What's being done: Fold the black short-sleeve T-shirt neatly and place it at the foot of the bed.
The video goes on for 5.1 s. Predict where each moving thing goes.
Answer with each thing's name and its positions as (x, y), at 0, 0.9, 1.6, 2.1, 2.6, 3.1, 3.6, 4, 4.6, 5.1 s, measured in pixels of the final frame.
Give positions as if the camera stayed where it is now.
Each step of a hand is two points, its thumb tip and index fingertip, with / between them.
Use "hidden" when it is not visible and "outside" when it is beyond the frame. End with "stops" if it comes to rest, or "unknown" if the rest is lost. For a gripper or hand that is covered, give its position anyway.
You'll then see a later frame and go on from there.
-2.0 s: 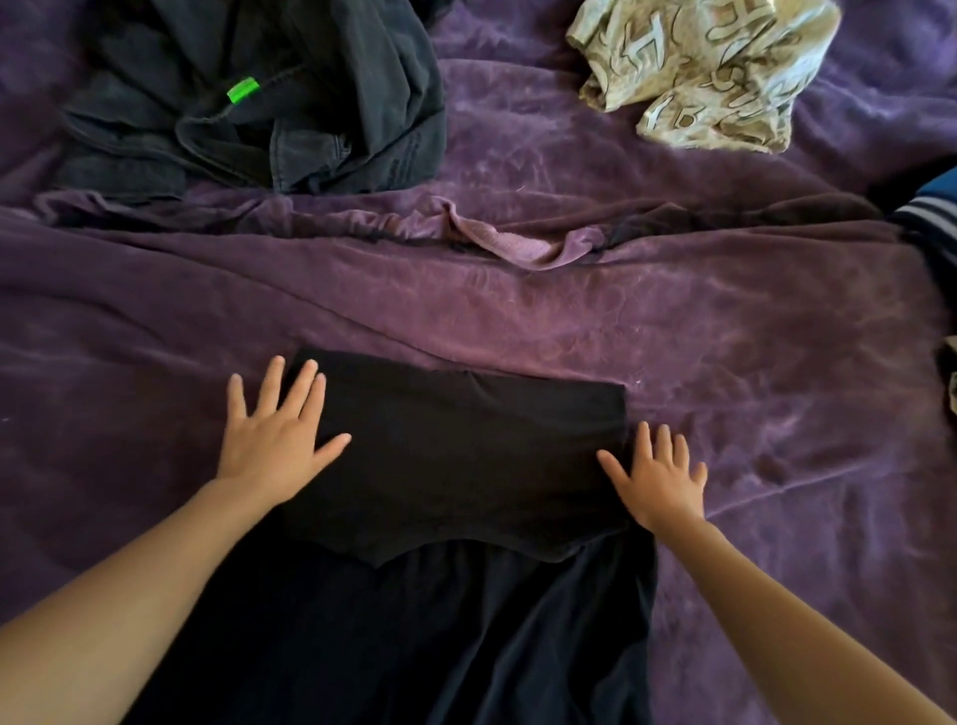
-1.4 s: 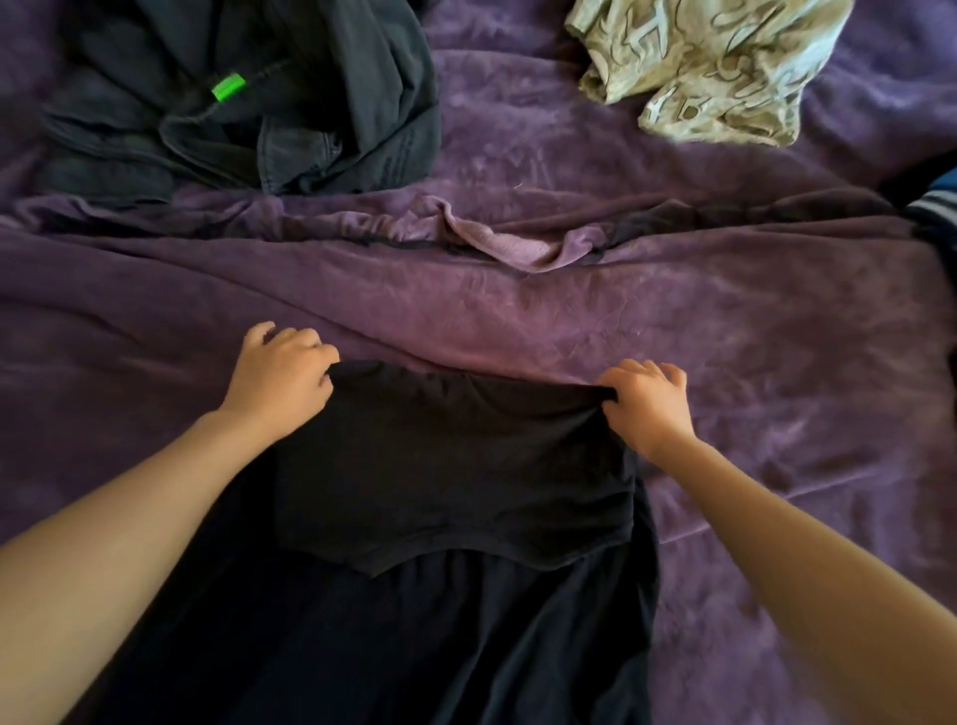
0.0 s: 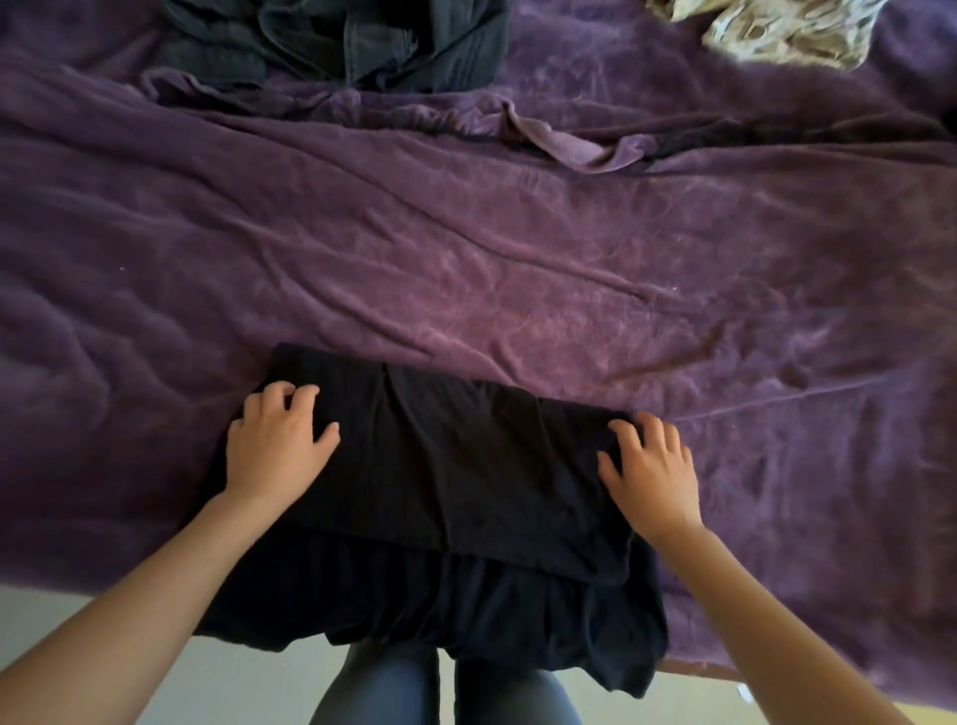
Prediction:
black T-shirt: (446, 516) (446, 439) (429, 456) (431, 461) (427, 447) (331, 397) (288, 429) (304, 430) (296, 437) (307, 430)
left hand: (328, 440)/(306, 402) (283, 398)/(308, 357) (333, 493)/(348, 435) (303, 409)/(262, 373) (445, 523)/(439, 469) (176, 439)/(233, 409) (197, 463)/(141, 428) (243, 487)/(254, 449) (186, 468)/(205, 449) (273, 524)/(270, 428)
right hand: (603, 464)/(620, 446) (656, 416)/(664, 411) (533, 515)/(555, 495) (613, 478)/(653, 449) (600, 496)/(659, 461) (224, 456)/(249, 346) (337, 506)/(346, 442) (402, 509)/(398, 470) (407, 494)/(401, 490) (351, 541)/(343, 459)

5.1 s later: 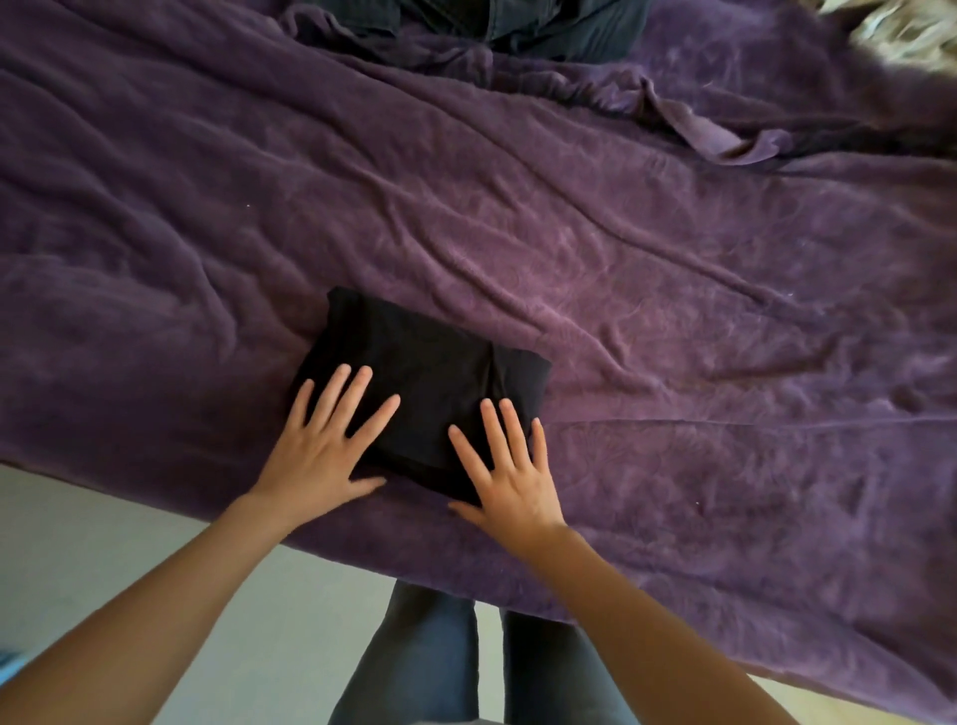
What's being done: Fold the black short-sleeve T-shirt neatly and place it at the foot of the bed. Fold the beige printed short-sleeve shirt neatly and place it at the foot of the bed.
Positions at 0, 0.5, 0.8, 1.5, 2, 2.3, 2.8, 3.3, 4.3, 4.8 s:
black T-shirt: (423, 389) (430, 376) (476, 374) outside outside outside outside stops
left hand: (373, 475)/(393, 382) (331, 441)/(374, 385) (365, 398)/(419, 340) outside outside outside outside outside (838, 133)/(850, 62) (798, 134)/(815, 64)
right hand: (448, 502)/(456, 422) (505, 460)/(486, 412) (579, 435)/(568, 393) outside outside outside outside outside outside (903, 70)/(921, 30)

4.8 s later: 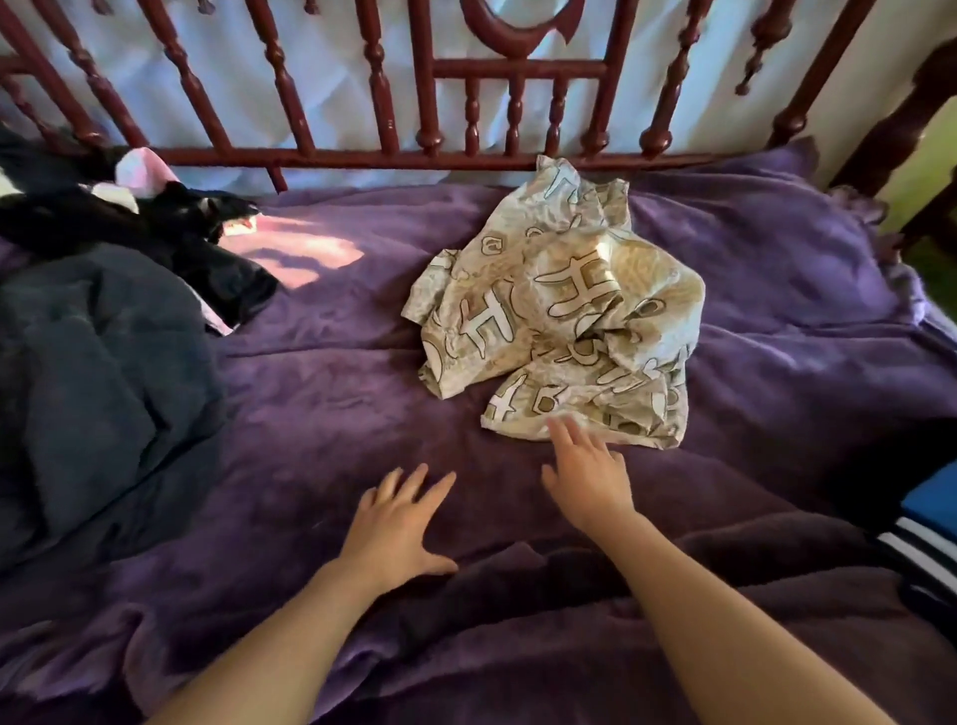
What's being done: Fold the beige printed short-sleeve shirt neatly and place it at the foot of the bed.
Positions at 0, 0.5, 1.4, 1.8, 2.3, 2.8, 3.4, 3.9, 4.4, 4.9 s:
beige letter-print shirt: (561, 314) (553, 343) hidden hidden hidden hidden outside outside hidden hidden
left hand: (456, 554)/(451, 460) (476, 564)/(452, 471) unknown
right hand: (545, 454)/(547, 405) (580, 585)/(568, 583) unknown

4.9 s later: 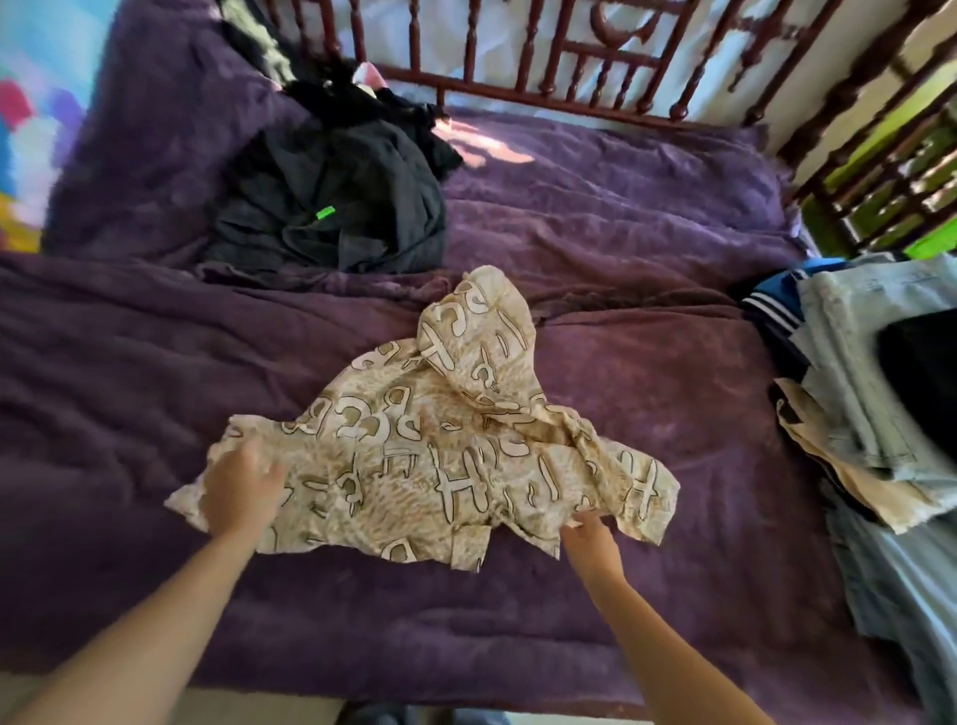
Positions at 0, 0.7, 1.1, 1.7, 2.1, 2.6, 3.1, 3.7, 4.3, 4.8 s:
beige letter-print shirt: (434, 448) (443, 446) (451, 435) (552, 105) (570, 166) (493, 423) (485, 456) (482, 433) (480, 359) (481, 332)
left hand: (278, 462)/(258, 450) (404, 536)/(401, 546) (382, 513)/(385, 522) outside (421, 80)/(418, 57) (377, 525)/(365, 524) (384, 572)/(339, 557) (396, 379)/(368, 358) (429, 292)/(425, 298) (423, 234)/(396, 219)
right hand: (565, 529)/(569, 520) (582, 514)/(613, 508) (596, 492)/(619, 483) outside (816, 106)/(878, 71) (645, 514)/(648, 487) (625, 541)/(637, 528) (578, 357)/(581, 353) (519, 309)/(528, 290) (584, 245)/(611, 236)

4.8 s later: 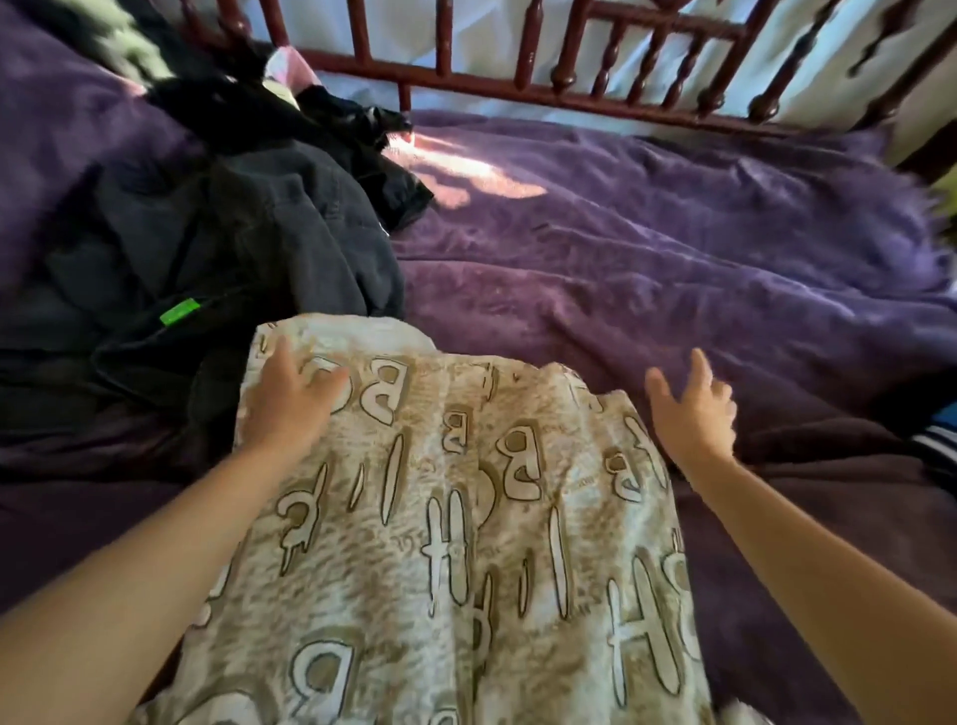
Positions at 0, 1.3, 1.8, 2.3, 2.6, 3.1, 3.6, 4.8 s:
beige letter-print shirt: (456, 553) (434, 723) outside outside outside outside outside (464, 648)
right hand: (650, 371)/(697, 347) outside unknown

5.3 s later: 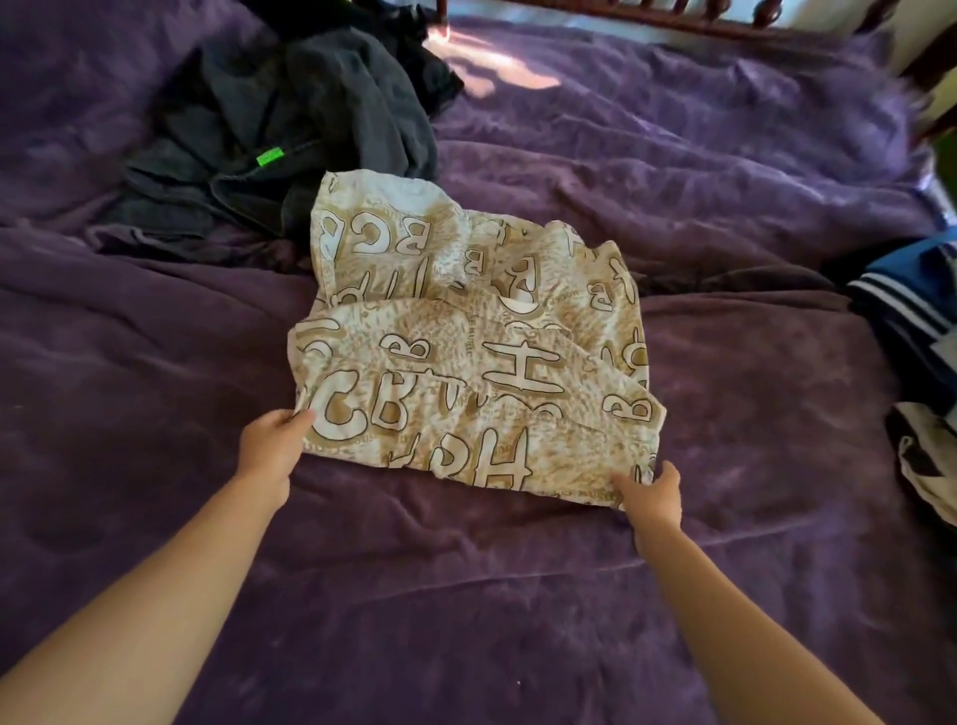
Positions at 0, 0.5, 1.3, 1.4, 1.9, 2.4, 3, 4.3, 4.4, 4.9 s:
beige letter-print shirt: (478, 351) (469, 384) (447, 424) (448, 389) (454, 325) (453, 328) (453, 328) (535, 395) (572, 395) outside
left hand: (312, 409)/(316, 420) (275, 495)/(265, 485) (197, 524)/(180, 512) (211, 420)/(197, 413) (332, 379)/(295, 331) (372, 406)/(355, 314) (345, 425)/(376, 347) (340, 342)/(389, 295) (372, 330)/(432, 282) outside
right hand: (613, 474)/(663, 463) (651, 508)/(655, 493) (670, 468)/(687, 452) (662, 390)/(667, 380) (585, 384)/(605, 348) (541, 375)/(551, 329) (551, 437)/(526, 359) (766, 416)/(719, 369) (846, 427)/(787, 381) outside

